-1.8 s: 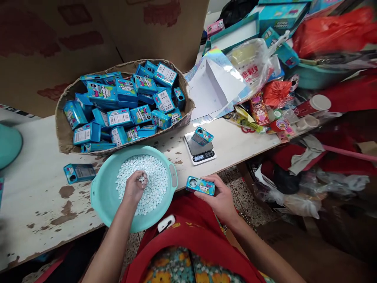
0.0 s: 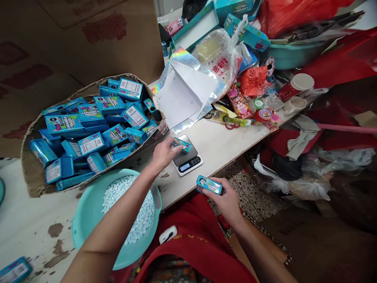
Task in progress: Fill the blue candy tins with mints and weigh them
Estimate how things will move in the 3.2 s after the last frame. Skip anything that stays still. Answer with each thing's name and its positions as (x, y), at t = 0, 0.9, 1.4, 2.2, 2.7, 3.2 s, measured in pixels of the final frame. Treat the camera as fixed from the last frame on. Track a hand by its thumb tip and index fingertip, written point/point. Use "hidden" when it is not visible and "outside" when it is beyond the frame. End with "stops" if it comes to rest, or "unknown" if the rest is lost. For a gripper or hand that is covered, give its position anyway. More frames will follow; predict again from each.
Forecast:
blue candy tin: (209, 186) (207, 183) (194, 170) (179, 151) (179, 151) (135, 203)
blue candy tin: (182, 145) (181, 147) (140, 176) (42, 246) stops
handful of white mints: hidden hidden hidden hidden (127, 212) (88, 220)
right hand: (205, 189)/(209, 181) (202, 186)/(207, 177) (188, 177)/(192, 166) (202, 163)/(207, 157) (185, 160)/(193, 147) (127, 216)/(124, 202)

